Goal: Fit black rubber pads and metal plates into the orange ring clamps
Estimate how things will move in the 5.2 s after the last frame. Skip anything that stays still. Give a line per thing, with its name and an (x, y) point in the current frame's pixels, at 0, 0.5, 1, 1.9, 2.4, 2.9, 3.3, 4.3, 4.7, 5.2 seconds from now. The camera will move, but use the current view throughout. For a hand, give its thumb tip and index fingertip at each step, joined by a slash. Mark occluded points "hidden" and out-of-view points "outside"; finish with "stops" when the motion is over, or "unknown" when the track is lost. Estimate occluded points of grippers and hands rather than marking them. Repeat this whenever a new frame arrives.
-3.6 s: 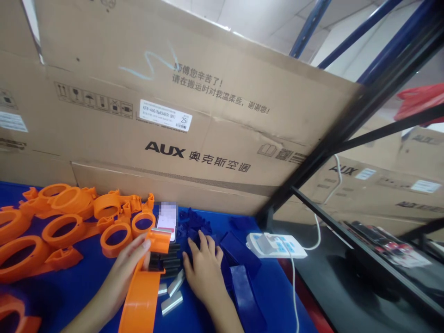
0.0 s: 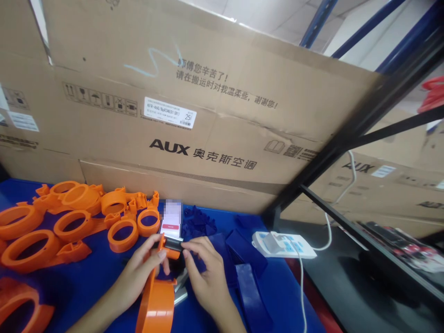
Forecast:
black rubber pad: (173, 245) (175, 245) (166, 244) (165, 246) (166, 249) (166, 247) (164, 245) (161, 246) (160, 247) (162, 250)
small blue end cap: hidden hidden hidden hidden hidden (188, 250) (173, 253) (173, 251) (173, 250) (178, 253)
left hand: (167, 247)/(171, 240) (170, 252)/(171, 237) (165, 246)/(168, 246) (163, 242)/(162, 254) (164, 243)/(163, 253) (163, 242)/(165, 259) (162, 241)/(163, 255) (163, 242)/(163, 254) (166, 251)/(164, 249) (169, 254)/(168, 251)
right hand: (188, 251)/(181, 246) (189, 247)/(185, 248) (184, 252)/(179, 249) (206, 241)/(204, 233) (203, 237)/(205, 235) (185, 250)/(189, 253) (174, 259)/(173, 254) (179, 257)/(176, 258) (177, 259)/(176, 266) (181, 262)/(184, 266)

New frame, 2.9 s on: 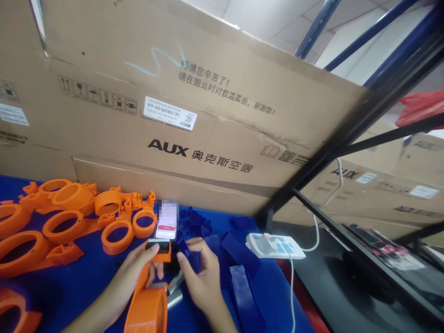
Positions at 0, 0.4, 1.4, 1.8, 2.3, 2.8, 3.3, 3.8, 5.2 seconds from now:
orange ring clamp: (147, 301) (149, 298) (150, 296) (149, 295) (150, 298) (150, 300) (151, 299) (151, 300) (157, 298)
black rubber pad: (162, 249) (160, 247) (157, 247) (156, 248) (158, 251) (158, 253) (157, 250) (154, 250) (171, 261)
small blue end cap: (185, 252) (170, 254) (170, 252) (170, 251) (174, 255) (173, 254) (170, 254) (167, 254) (184, 261)
left hand: (160, 243)/(161, 261) (158, 242)/(159, 256) (159, 244)/(159, 255) (162, 253)/(160, 251) (165, 256)/(164, 253) (165, 257)/(164, 253) (164, 255)/(163, 254) (161, 256)/(161, 257) (173, 281)/(181, 245)
right hand: (182, 251)/(186, 255) (171, 260)/(169, 255) (175, 259)/(172, 259) (174, 261)/(172, 267) (177, 263)/(180, 267) (178, 265)/(176, 258) (177, 266)/(172, 260) (177, 266)/(167, 257) (171, 275)/(175, 267)

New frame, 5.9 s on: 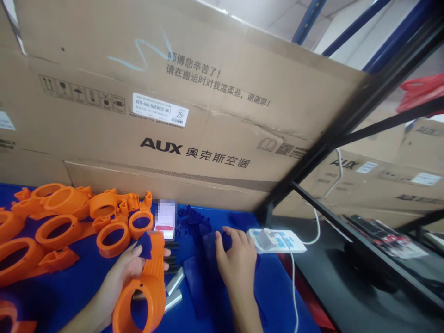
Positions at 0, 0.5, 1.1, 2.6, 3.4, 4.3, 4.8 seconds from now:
orange ring clamp: (142, 291) (148, 290) (155, 288) (149, 256) (153, 256) (167, 272) (131, 292)
small blue end cap: (145, 246) (150, 248) (155, 250) hidden hidden (148, 242) hidden
long blue plastic cover: (214, 252) (222, 245) (178, 262) (168, 269) (161, 275) (171, 252) hidden
right hand: (217, 231)/(220, 229) (218, 234)/(218, 237) (175, 257)/(175, 258) (159, 279)/(172, 244) (154, 287)/(162, 258) (185, 258)/(175, 242) (160, 313)/(142, 299)

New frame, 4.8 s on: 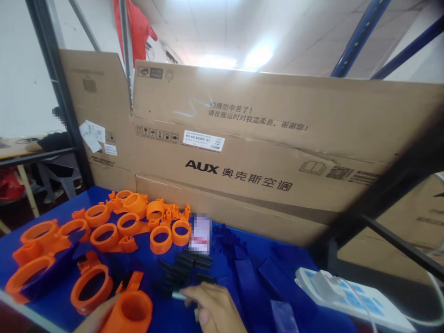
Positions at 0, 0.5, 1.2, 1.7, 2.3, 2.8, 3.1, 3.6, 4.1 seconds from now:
orange ring clamp: (171, 289) (143, 297) (128, 294) (122, 298) (122, 298) (122, 298) (116, 293) (118, 264) (118, 264)
orange ring clamp: (106, 238) (106, 238) (106, 238) (106, 238) (106, 218) (104, 249) (115, 249) (123, 221) (201, 246)
right hand: (197, 309)/(180, 296) outside/(169, 285) outside/(138, 319) outside/(150, 312) outside/(154, 311) outside/(143, 321) outside/(113, 308) (121, 330)/(119, 300) (202, 243)/(200, 230)

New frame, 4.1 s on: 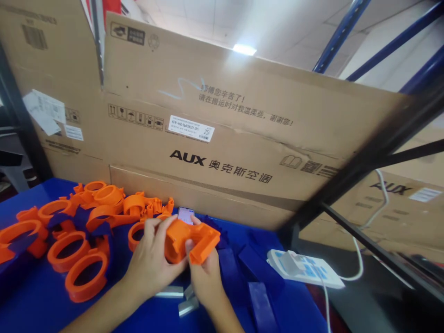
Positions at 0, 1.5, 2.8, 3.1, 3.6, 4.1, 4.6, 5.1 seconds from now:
orange ring clamp: (187, 241) (165, 234) (167, 234) (168, 234) (167, 256) (166, 277) (165, 277) (162, 276)
silver metal plate: (170, 292) (168, 287) (167, 287) (163, 287) (197, 242) (201, 234) stops
left hand: (183, 249)/(176, 214) (164, 227)/(165, 214) (170, 227)/(167, 211) (172, 228)/(169, 212) (172, 227)/(170, 236) (178, 238)/(173, 246) (177, 233)/(180, 249) (175, 233)/(184, 230)
right hand: (189, 239)/(186, 225) (170, 295)/(168, 282) (169, 292)/(166, 286) (169, 286)/(169, 292) (201, 241)/(202, 251) (199, 235)/(197, 240) (199, 235)/(197, 242) (199, 235)/(197, 247)

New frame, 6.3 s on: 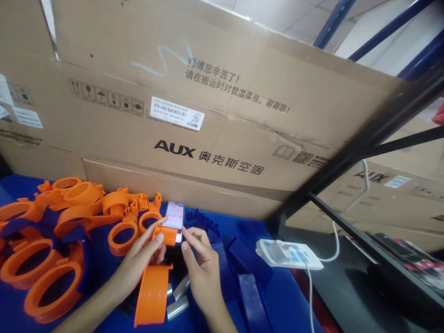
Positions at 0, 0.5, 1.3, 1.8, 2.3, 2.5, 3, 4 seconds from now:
orange ring clamp: (153, 282) (145, 272) (151, 272) (160, 289) (153, 287) (152, 288) (153, 288) (153, 297)
silver metal plate: (171, 228) (160, 217) (161, 219) (172, 234) (167, 229) (163, 228) (163, 229) (168, 235)
black rubber pad: hidden hidden (182, 248) (174, 242) (166, 236) (164, 236) (163, 236) (168, 242)
left hand: (163, 232)/(166, 218) (155, 225)/(158, 225) (158, 225)/(159, 226) (174, 245)/(174, 231) (164, 236)/(164, 241) (161, 233)/(161, 235) (162, 234)/(160, 236) (167, 239)/(162, 249)
right hand: (185, 241)/(182, 225) (188, 243)/(183, 240) (187, 251)/(184, 247) (182, 250)/(175, 240) (183, 249)/(175, 238) (180, 254)/(169, 250) (211, 235)/(215, 230) (204, 237)/(203, 233)

